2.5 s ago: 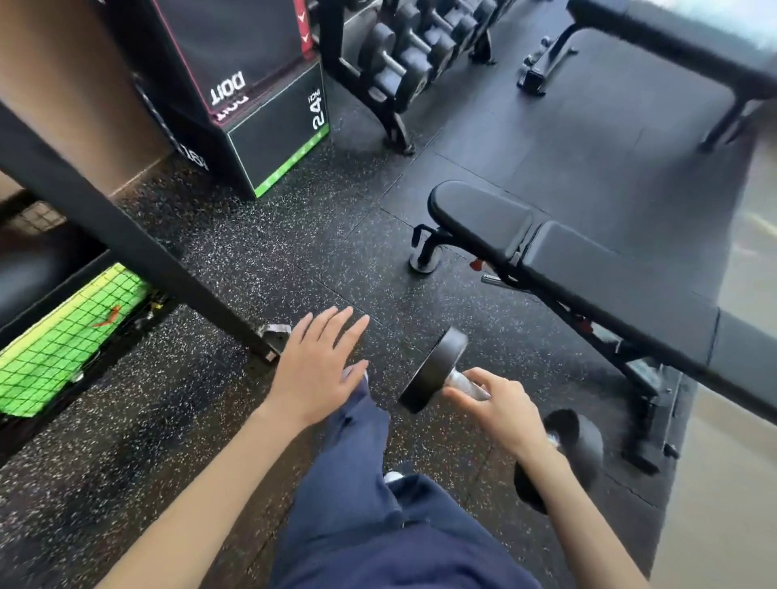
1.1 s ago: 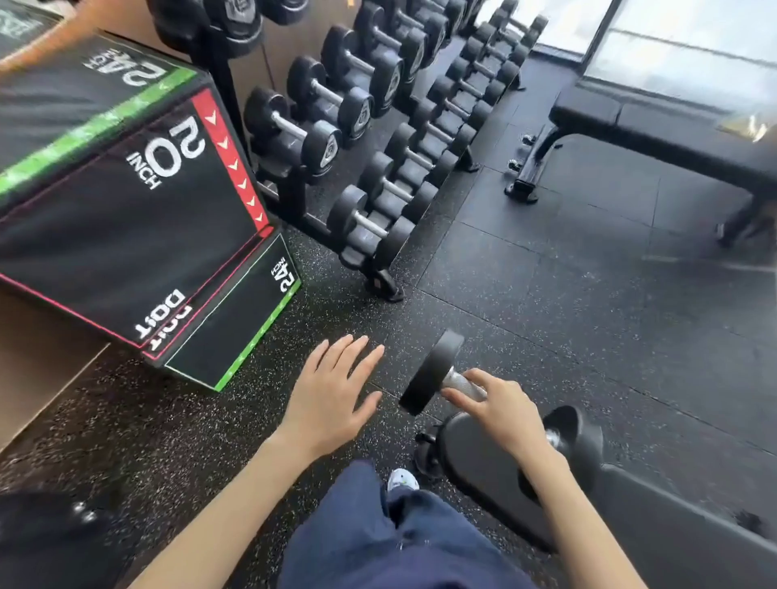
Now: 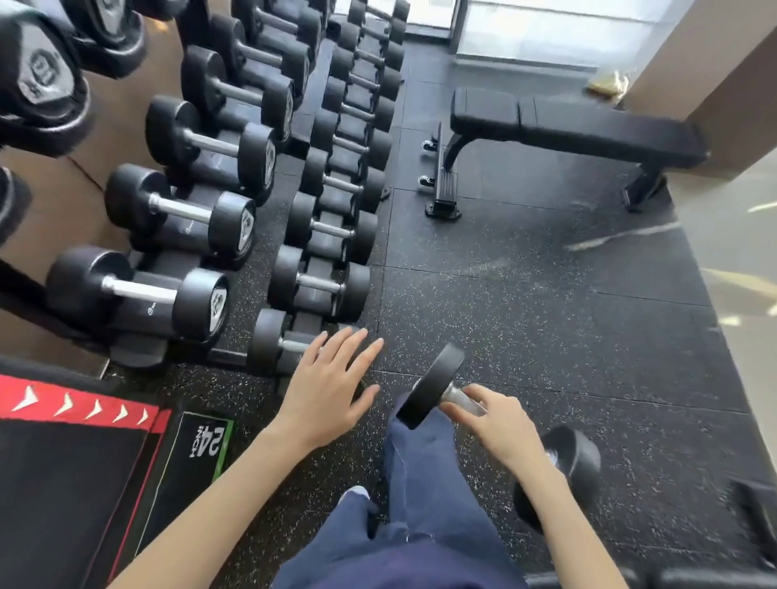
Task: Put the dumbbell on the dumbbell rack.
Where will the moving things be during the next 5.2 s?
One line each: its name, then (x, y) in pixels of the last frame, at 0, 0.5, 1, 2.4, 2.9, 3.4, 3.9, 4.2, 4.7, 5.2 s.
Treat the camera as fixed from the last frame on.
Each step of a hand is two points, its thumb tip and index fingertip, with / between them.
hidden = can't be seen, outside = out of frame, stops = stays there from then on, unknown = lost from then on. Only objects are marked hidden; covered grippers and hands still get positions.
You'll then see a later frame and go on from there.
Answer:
small black 2 kg dumbbell: (500, 427) (542, 235) (537, 150) outside outside outside outside outside outside outside
left hand: (374, 385)/(372, 345) (436, 229)/(426, 208) (453, 140)/(445, 129) outside outside outside outside outside outside outside
right hand: (440, 400)/(456, 401) (493, 225)/(502, 228) (496, 144)/(506, 154) outside outside outside outside outside outside outside

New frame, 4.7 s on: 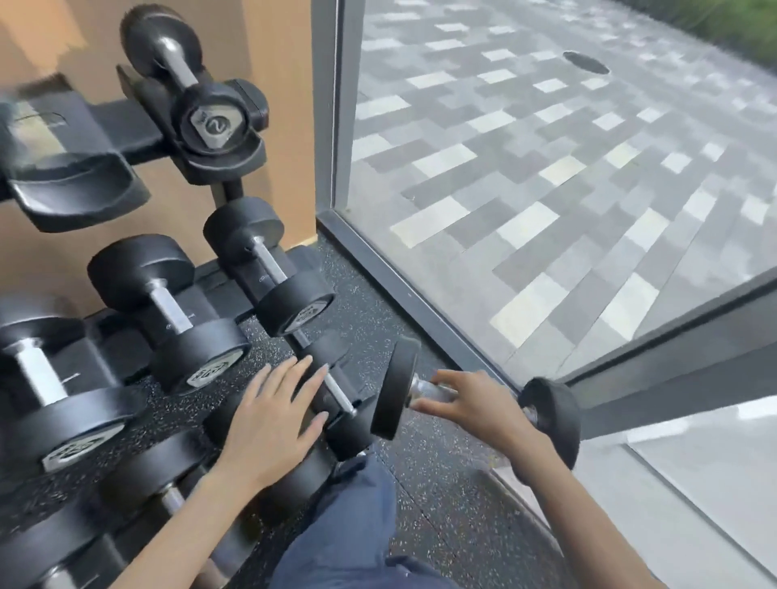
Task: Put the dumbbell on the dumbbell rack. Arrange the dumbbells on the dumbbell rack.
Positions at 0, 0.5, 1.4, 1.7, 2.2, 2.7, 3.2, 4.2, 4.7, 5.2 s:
small black 2 kg dumbbell: (476, 404) (409, 246) (353, 93) (313, 65) (155, 19) (30, 79) (18, 93) (26, 104) stops
left hand: (320, 410)/(314, 375) (293, 288)/(277, 279) (335, 199)/(294, 197) (317, 188)/(278, 191) (243, 172)/(203, 177) (209, 146)/(172, 156) (208, 156)/(173, 168) (221, 137)/(191, 145) (345, 183)/(320, 181) (355, 213)/(324, 208)
right hand: (407, 404)/(427, 394) (357, 263)/(367, 254) (359, 121)/(323, 130) (326, 96)/(287, 103) (178, 67)/(139, 61) (85, 123)/(39, 129) (63, 131)/(37, 134) (228, 55)/(203, 35) (362, 142)/(340, 129) (379, 170)/(359, 150)

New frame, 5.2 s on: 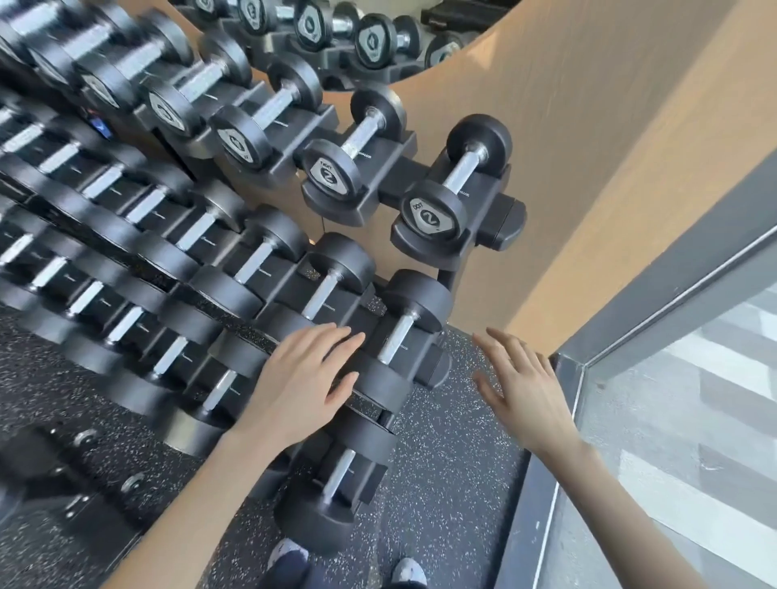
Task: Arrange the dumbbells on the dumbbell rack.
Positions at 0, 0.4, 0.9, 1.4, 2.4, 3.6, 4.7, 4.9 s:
small black 2 kg dumbbell: (356, 141) (356, 141) (356, 141) (356, 141) (356, 141) (356, 141) (346, 133) (333, 134)
left hand: (352, 371)/(354, 339) (287, 310)/(303, 286) (337, 246)/(351, 213) (408, 216)/(409, 183) (378, 194)/(383, 183) (252, 192)/(259, 164) (307, 163)/(315, 149) (246, 172)/(257, 154)
right hand: (476, 375)/(478, 338) (425, 322)/(435, 287) (442, 229)/(450, 198) (431, 199)/(454, 196) (443, 205)/(469, 200) (319, 208)/(338, 185) (334, 168)/(349, 149) (320, 187)/(340, 153)

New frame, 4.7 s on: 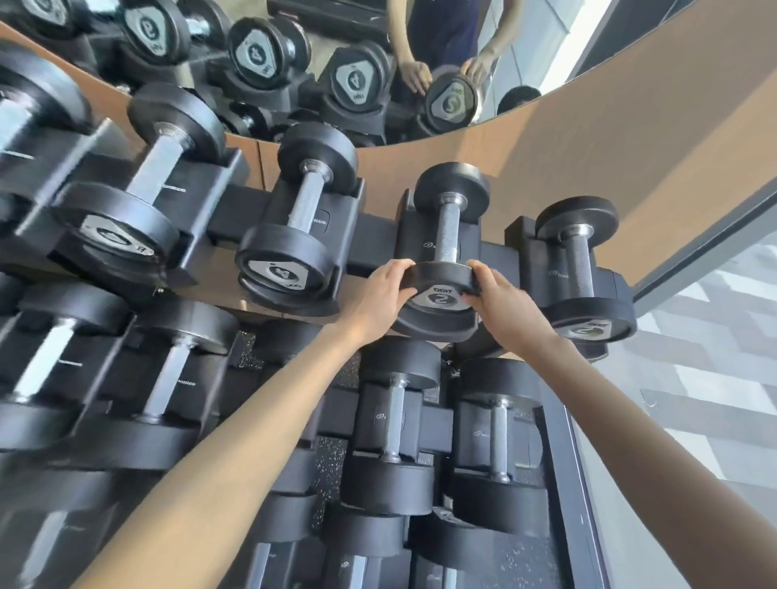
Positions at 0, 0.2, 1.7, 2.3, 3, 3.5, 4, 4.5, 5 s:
left hand: (411, 287)/(409, 262) (355, 332)/(357, 298) (344, 317)/(360, 277) (413, 287)/(430, 252) (372, 301)/(393, 257) (272, 269)/(286, 222) (265, 255)/(265, 222) (264, 259)/(265, 225) (290, 253)/(286, 224)
right hand: (465, 293)/(471, 262) (468, 328)/(482, 278) (444, 334)/(466, 288) (477, 292)/(483, 270) (464, 306)/(481, 260) (352, 309)/(362, 261) (308, 276)/(322, 247) (305, 268)/(306, 225) (297, 290)/(322, 261)

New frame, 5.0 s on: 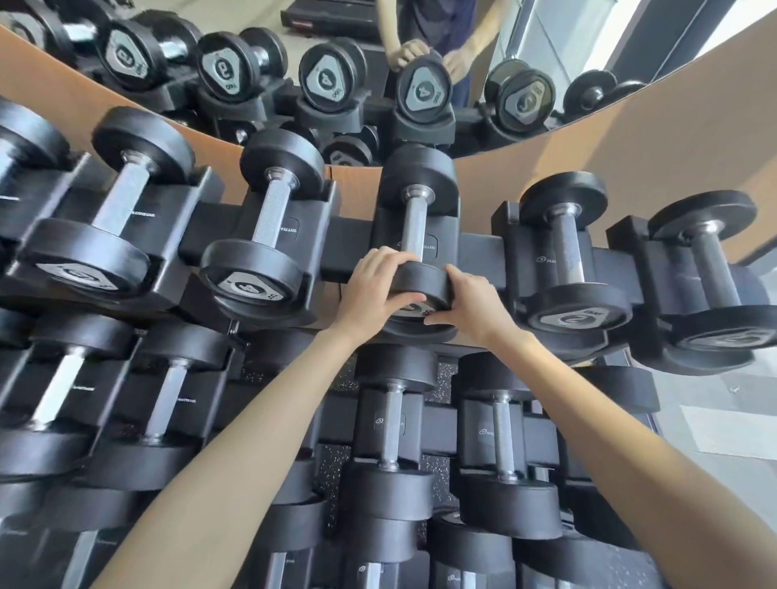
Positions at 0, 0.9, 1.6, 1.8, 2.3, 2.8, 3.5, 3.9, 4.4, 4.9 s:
left hand: (426, 289)/(413, 259) (440, 274)/(430, 258) (364, 282)/(374, 271) (390, 283)/(394, 265) (425, 288)/(418, 261) (399, 287)/(396, 270) (320, 360)/(312, 316) (278, 532)/(276, 457) (196, 513)/(198, 436) (182, 336)/(190, 281)
right hand: (425, 323)/(448, 292) (442, 296)/(433, 272) (370, 282)/(390, 261) (418, 290)/(420, 262) (434, 310)/(440, 274) (428, 299)/(435, 259) (432, 369)/(450, 303) (403, 504)/(415, 435) (326, 488)/(331, 423) (271, 339)/(285, 284)

